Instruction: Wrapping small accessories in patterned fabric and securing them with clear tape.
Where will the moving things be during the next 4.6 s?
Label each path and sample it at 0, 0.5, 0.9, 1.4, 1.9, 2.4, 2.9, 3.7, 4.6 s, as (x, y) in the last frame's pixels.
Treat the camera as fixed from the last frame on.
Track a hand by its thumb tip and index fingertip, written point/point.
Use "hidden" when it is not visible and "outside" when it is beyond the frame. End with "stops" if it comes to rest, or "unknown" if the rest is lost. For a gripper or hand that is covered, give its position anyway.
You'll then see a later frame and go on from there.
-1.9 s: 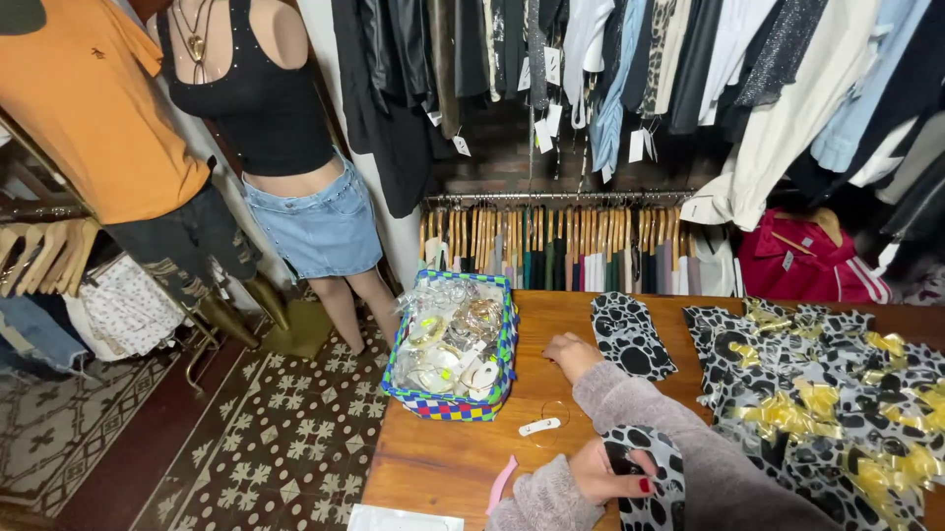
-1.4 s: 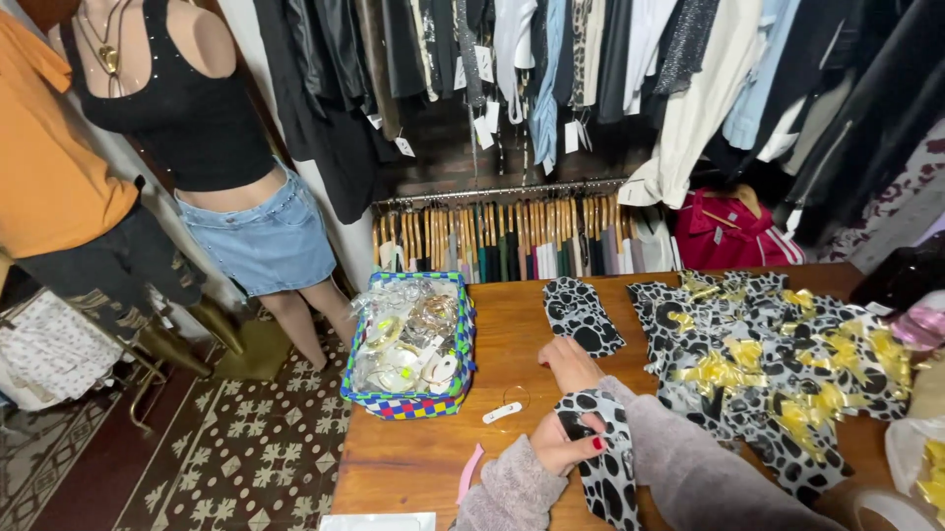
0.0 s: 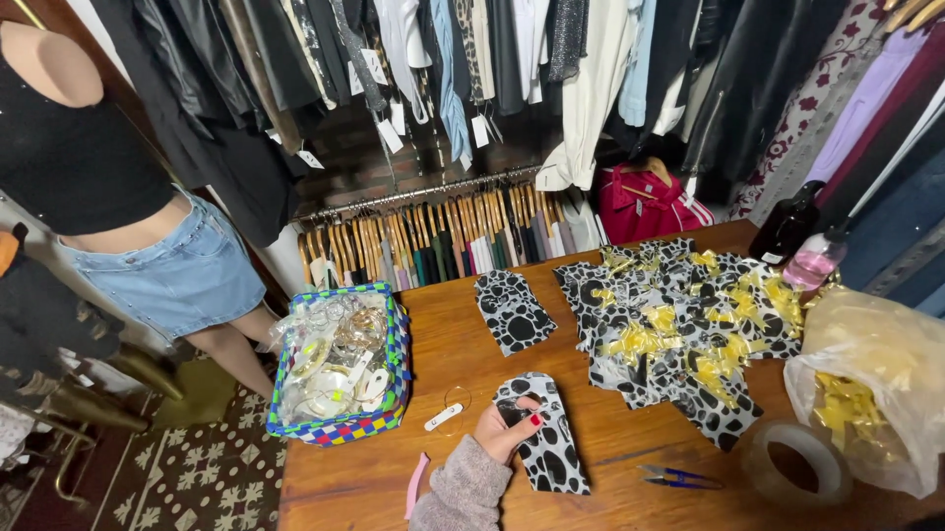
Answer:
small black-and-grey paw-print gift bag: (543, 434) (544, 426) (548, 429) (554, 448) (554, 447) (545, 417) (534, 394) (536, 417) (521, 392)
hoop earrings on a white card: (443, 416) (443, 416) (443, 416) (443, 416) (443, 416) (443, 416) (443, 416) (453, 388) (514, 360)
left hand: (543, 419)/(541, 412) (543, 413)/(547, 402) (549, 406)/(544, 388) (538, 402)/(541, 401) (532, 397)/(528, 395) (579, 412)/(510, 355) (557, 421)/(508, 357) (558, 416)/(531, 385) (548, 401)/(499, 353)

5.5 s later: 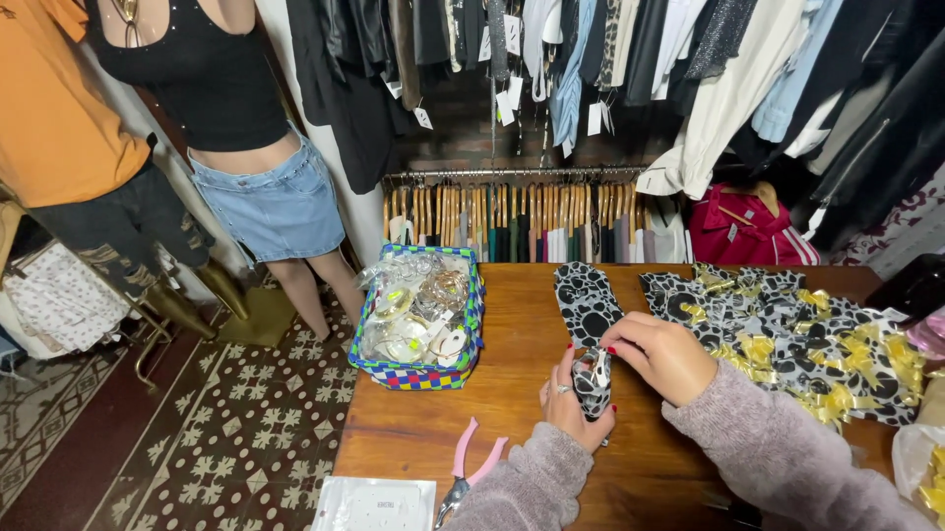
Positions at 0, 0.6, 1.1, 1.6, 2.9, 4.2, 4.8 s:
small black-and-grey paw-print gift bag: (592, 385) (589, 388) (592, 391) (624, 403) (594, 388) stops
roll of clear tape: hidden hidden hidden hidden (698, 479) (643, 502) (649, 501)
blue thread snips: (737, 510) hidden hidden hidden hidden (726, 516) (721, 459)
left hand: (610, 407)/(571, 347) (610, 405)/(570, 347) (623, 412)/(575, 347) (611, 398)/(598, 389) (653, 448)/(655, 415) (636, 463)/(650, 460) (648, 472)/(662, 458)
right hand: (612, 343)/(605, 341) (608, 380)/(598, 376) (608, 398)/(607, 399) (637, 410)/(639, 351) (719, 527)/(724, 511) outside/(728, 493) (707, 472)/(679, 451)

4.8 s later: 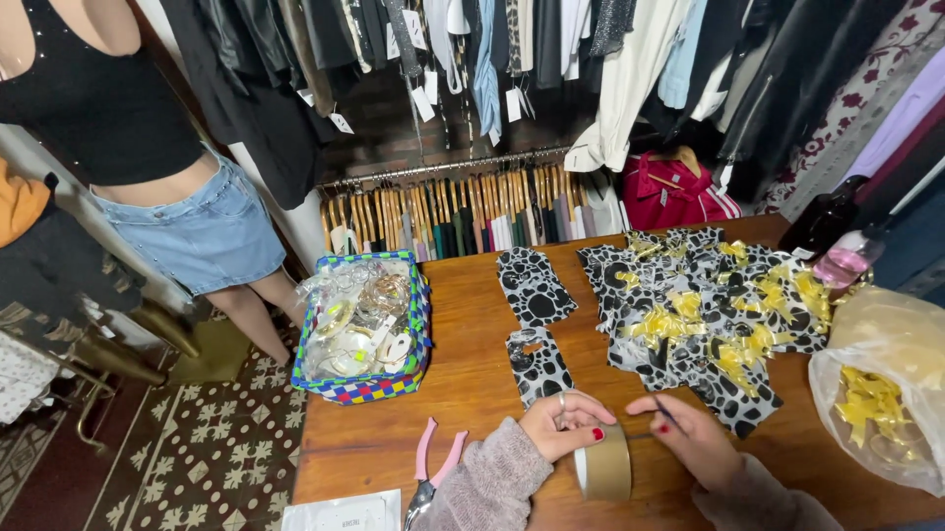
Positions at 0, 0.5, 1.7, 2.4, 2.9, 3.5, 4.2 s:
blue thread snips: (664, 412) (645, 399) (654, 426) (638, 431) (640, 426) (637, 423) (671, 423)
left hand: (601, 436)/(611, 421) (601, 439)/(588, 384) (600, 440)/(620, 430) (603, 420)/(606, 424) (601, 416)/(605, 420) stops
right hand: (657, 426)/(630, 411) (618, 408)/(606, 418) (620, 448)/(620, 446) (653, 429)/(663, 463) (631, 429)/(648, 454) (628, 428)/(644, 452) (649, 433)/(669, 440)

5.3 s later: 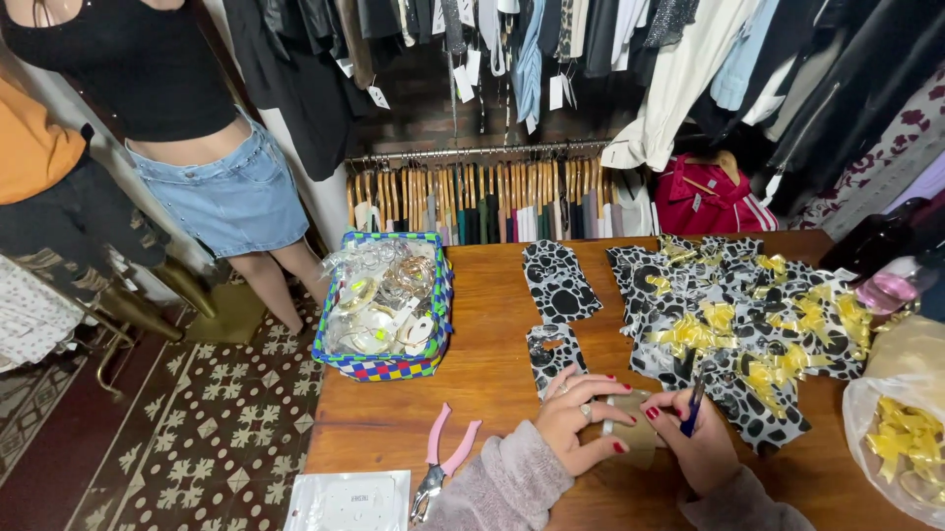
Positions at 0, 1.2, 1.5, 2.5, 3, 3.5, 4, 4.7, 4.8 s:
roll of clear tape: (631, 429) (641, 439) (652, 454) (817, 479) (815, 489) stops
blue thread snips: (692, 406) (719, 428) (717, 424) (776, 463) (688, 413) (655, 440) (621, 463) (642, 438) (654, 411)
small strip of clear tape: hidden hidden hidden (620, 422) (612, 410) (616, 391) (599, 418) (598, 415) (599, 409)
left hand: (630, 441)/(632, 423) (628, 432)/(634, 428) (628, 441)/(642, 432) (622, 435)/(626, 421) (610, 416)/(609, 402) (603, 409)/(606, 408) (598, 404)/(599, 403) (592, 399)/(597, 399) (592, 397)/(597, 396)
right hand: (654, 413)/(680, 422) (670, 436)/(707, 438) (675, 433)/(697, 429) (763, 467)/(779, 469) (639, 426)/(668, 432) (626, 407)/(627, 413) (612, 430)/(615, 440) (602, 421)/(625, 428) (611, 413)/(640, 422)

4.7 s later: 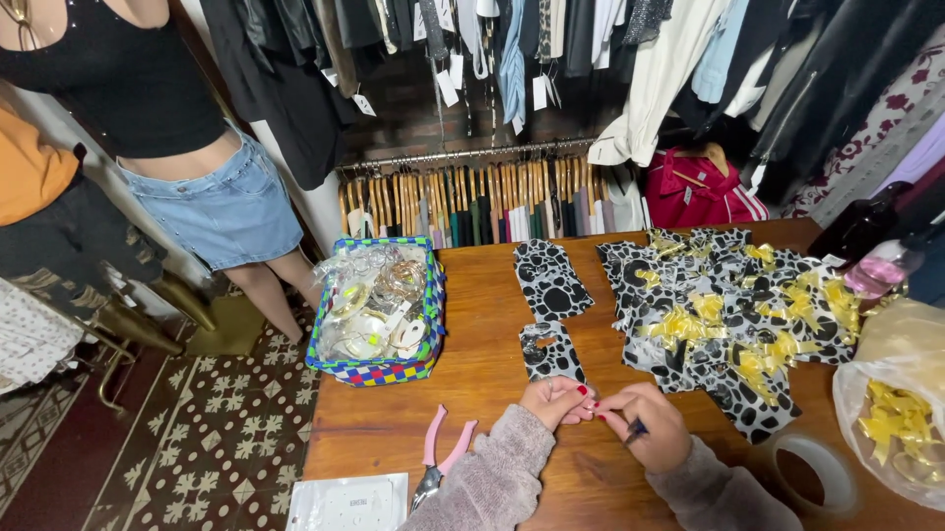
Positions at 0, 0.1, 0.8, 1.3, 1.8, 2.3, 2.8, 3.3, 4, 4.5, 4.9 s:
blue thread snips: (635, 429) (647, 402) (645, 377) (639, 397) (642, 401) (646, 412) stops
small strip of clear tape: (594, 409) (594, 402) (600, 395) (615, 407) (608, 408) (594, 391) stops
yellow ribbon bow: hidden hidden hidden hidden hidden hidden hidden hidden hidden (859, 400) (843, 421)
left hand: (588, 393)/(592, 393) (588, 391)/(592, 390) (590, 387)/(598, 386) (617, 414)/(611, 402) (605, 406)/(606, 403) (583, 390)/(587, 391) stops
right hand: (597, 415)/(620, 420) (606, 406)/(635, 414) (607, 402)/(620, 390) (615, 401)/(622, 398) (616, 402)/(626, 397) (646, 431)/(656, 398) (866, 446)/(866, 389) (831, 403)/(833, 398) (850, 411)/(841, 381) (871, 421)/(867, 400) (883, 400)/(844, 400)

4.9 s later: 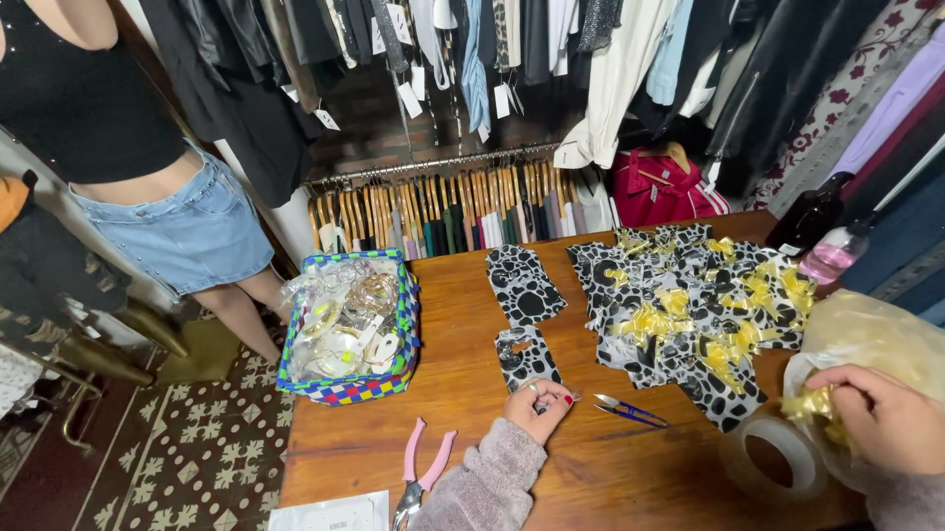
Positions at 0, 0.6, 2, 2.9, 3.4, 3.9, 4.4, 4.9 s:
small black-and-grey paw-print gift bag: (529, 364) (529, 364) (529, 364) (529, 364) (536, 368) (540, 365) (551, 364) (686, 268)
yellow ribbon bow: (812, 407) (671, 375) (581, 434) (590, 400) (554, 369) (559, 366) (570, 369) (707, 272)
left hand: (565, 398)/(569, 399) (581, 411)/(582, 406) (566, 388)/(566, 386) (571, 400)/(584, 393) (542, 399)/(521, 358) (546, 399)/(528, 358) (536, 368)/(498, 346) (541, 373)/(532, 356)
right hand: (847, 385)/(812, 387) (706, 392)/(673, 365) (586, 424)/(575, 422) (596, 386)/(590, 375) (552, 362)/(551, 339) (548, 362)/(562, 345) (558, 356)/(559, 332) (697, 269)/(700, 243)

